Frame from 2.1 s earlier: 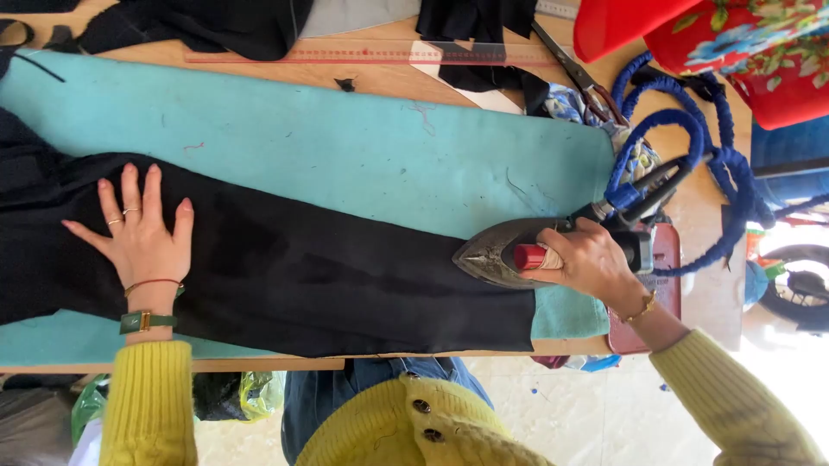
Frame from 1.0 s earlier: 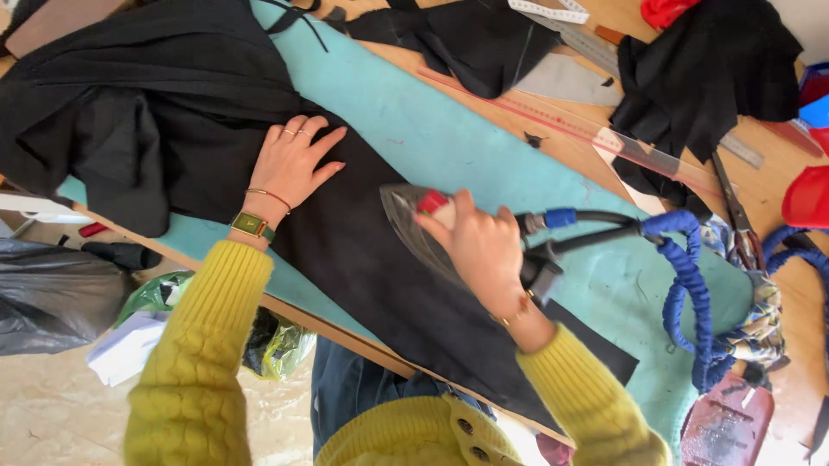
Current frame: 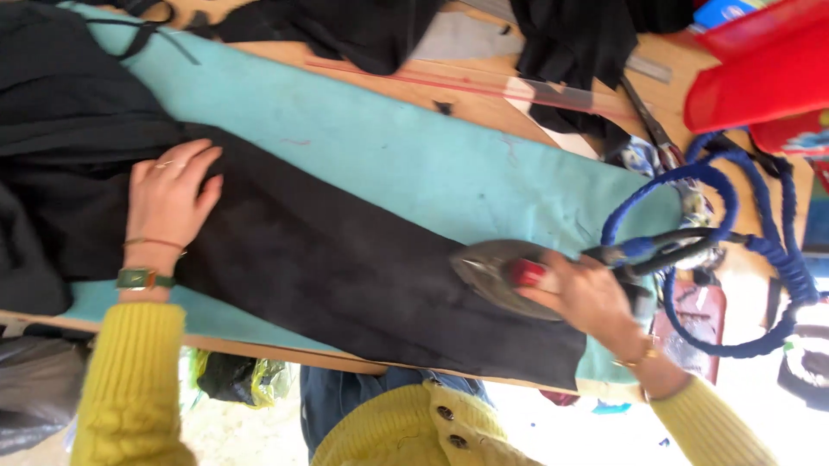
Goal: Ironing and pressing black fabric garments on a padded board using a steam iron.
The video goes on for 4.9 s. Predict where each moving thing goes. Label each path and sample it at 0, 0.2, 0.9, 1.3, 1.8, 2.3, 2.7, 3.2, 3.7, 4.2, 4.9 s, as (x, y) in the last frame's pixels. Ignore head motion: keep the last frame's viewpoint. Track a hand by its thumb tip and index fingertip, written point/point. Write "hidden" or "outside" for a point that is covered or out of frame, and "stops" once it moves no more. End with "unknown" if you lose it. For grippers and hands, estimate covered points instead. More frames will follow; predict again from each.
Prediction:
steam iron with red handle and blue hose: (538, 280) (588, 289) (614, 215) stops
black trousers: (240, 233) (240, 233) (240, 233) (262, 239) (261, 237) (258, 148) (213, 215) stops
left hand: (214, 178)/(220, 151) (215, 176)/(222, 150) (218, 178)/(224, 150) (168, 197)/(145, 177) (88, 176)/(93, 192) outside (83, 248)/(63, 276) (194, 294)/(173, 255) (443, 371)/(459, 326) (477, 343)/(480, 301) (506, 338)/(502, 295)
right hand: (523, 295)/(545, 260) (576, 303)/(602, 277) (604, 183)/(645, 171) (605, 316)/(610, 325) (606, 360)/(614, 367) (650, 344)/(668, 348) (562, 341)/(564, 332) (554, 354)/(560, 345) (514, 335)/(536, 280) (531, 334)/(553, 277) (529, 337)/(556, 280)

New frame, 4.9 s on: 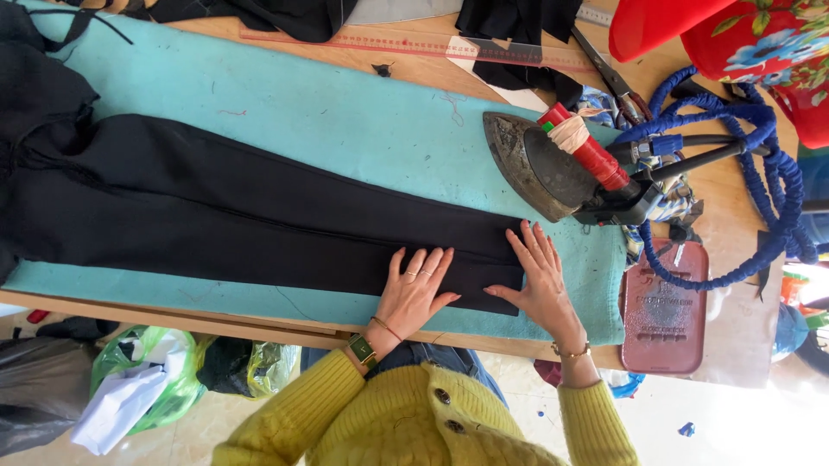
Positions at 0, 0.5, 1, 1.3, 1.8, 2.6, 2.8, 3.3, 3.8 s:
steam iron with red handle and blue hose: (560, 163) (560, 163) (558, 164) (568, 239) (572, 297) (433, 261) (413, 259) (336, 245) (306, 241)
left hand: (460, 294)/(453, 250) (473, 302)/(472, 260) (499, 302)/(499, 264) (505, 308)/(505, 267) (484, 303)/(478, 266) (269, 253)/(249, 218) (208, 236)/(184, 202) (127, 217)/(79, 183) outside
right hand: (483, 291)/(506, 230) (546, 280)/(547, 257) (539, 135)/(556, 109) (563, 222)/(577, 199) (560, 304)/(569, 285) (412, 276)/(427, 250) (391, 273)/(404, 247) (304, 254)/(315, 226) (266, 254)/(288, 215)

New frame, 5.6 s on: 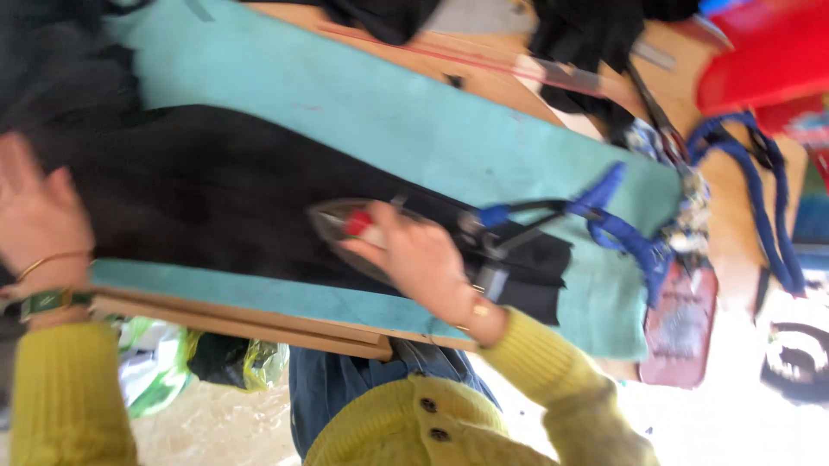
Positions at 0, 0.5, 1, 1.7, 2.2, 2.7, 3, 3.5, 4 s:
steam iron with red handle and blue hose: (389, 239) (485, 278) (597, 318) (518, 278) (617, 321) (627, 358) (573, 329) (440, 255) (492, 139)
right hand: (347, 251)/(380, 217) (470, 295)/(489, 268) (596, 333)/(613, 306) (508, 286)/(535, 264) (615, 330)/(631, 305) (630, 363)/(651, 341) (570, 343)/(587, 319) (414, 267)/(434, 235) (458, 119)/(476, 95)

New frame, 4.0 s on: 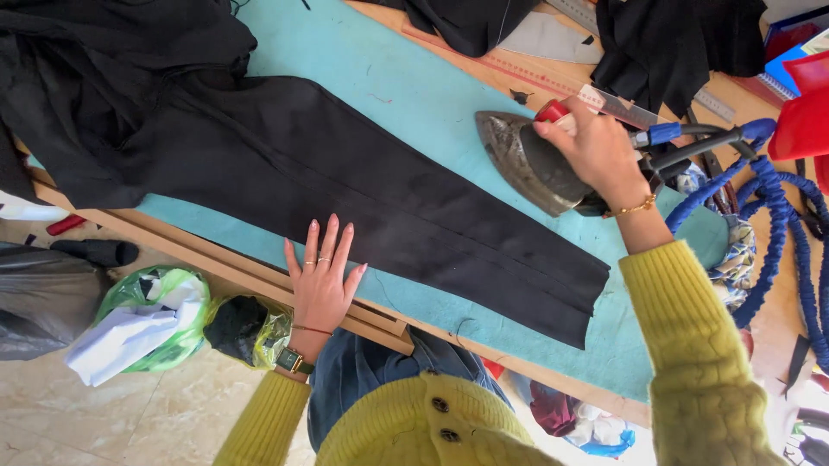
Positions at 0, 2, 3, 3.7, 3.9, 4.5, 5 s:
steam iron with red handle and blue hose: (557, 158) (559, 157) (559, 157) (559, 157) (559, 157) (506, 230) (403, 241)
black trousers: (259, 149) (262, 144) (284, 156) (266, 153) stops
left hand: (365, 264)/(353, 226) (138, 86)/(138, 87) (194, 209)/(149, 204) (276, 193)/(271, 153) (300, 208)/(287, 166) (330, 240)/(326, 195) (274, 188)/(263, 148)
right hand: (535, 130)/(554, 112) (681, 370)/(668, 342) (641, 340)/(653, 337) (442, 287)/(432, 245) (515, 161)/(548, 119) (479, 210)/(491, 183) (361, 231)/(384, 209)

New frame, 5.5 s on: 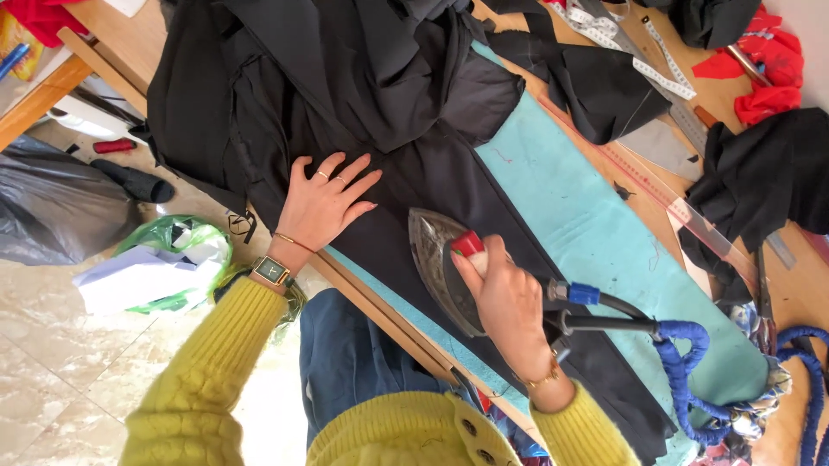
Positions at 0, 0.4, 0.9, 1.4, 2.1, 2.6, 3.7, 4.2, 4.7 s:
steam iron with red handle and blue hose: (466, 274) (437, 232) (436, 236) (445, 255) (578, 393) (677, 319) (685, 320) stops
black trousers: (382, 175) (382, 175) (382, 175) (382, 175) (382, 175) (382, 175) (431, 187) (464, 98) (378, 128)
left hand: (376, 201)/(377, 173) (349, 173)/(349, 147) (342, 174)/(344, 146) (344, 174)/(346, 148) (351, 171)/(356, 147) (351, 173)/(361, 150) (422, 121)/(432, 105) unknown
right hand: (459, 262)/(481, 254) (423, 214)/(454, 207) (421, 216)/(454, 209) (433, 237)/(463, 227) (585, 383)/(590, 365) (729, 296)/(712, 305) (711, 462)/(712, 463) outside (653, 453)/(650, 441)

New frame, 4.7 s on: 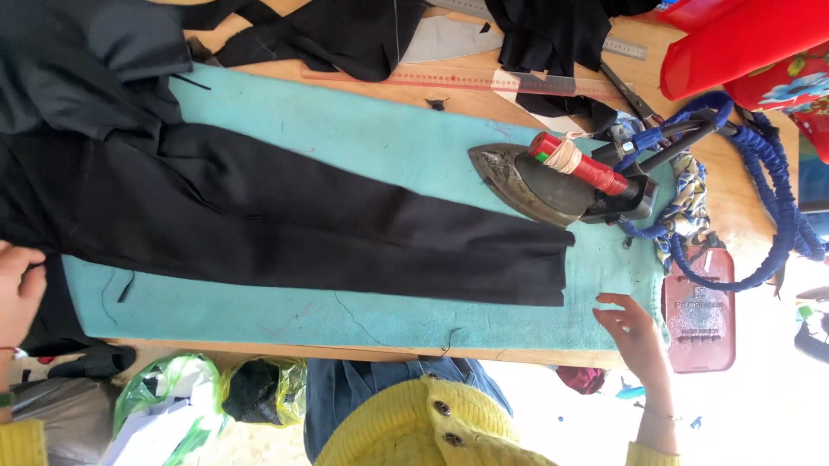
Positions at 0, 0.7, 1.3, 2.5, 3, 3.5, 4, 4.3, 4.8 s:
black trousers: (214, 194) (237, 198) (210, 200) (239, 206) (239, 206) (239, 206) (277, 220) (289, 224) (327, 221)
left hand: (42, 268)/(45, 255) (266, 238)/(262, 203) (206, 190)/(201, 175) (464, 333)/(476, 286) (501, 326)/(507, 284) (536, 300)/(538, 263) (548, 299)/(549, 292) (512, 247)/(514, 252) (559, 334)/(555, 314)
right hand: (601, 313)/(596, 302) (587, 309)/(588, 291) (557, 280)/(558, 274) (534, 255)/(511, 234) (555, 290)/(575, 256) (564, 301)/(574, 267) (611, 291)/(613, 275) (605, 292)/(601, 279) (617, 284)/(617, 266)

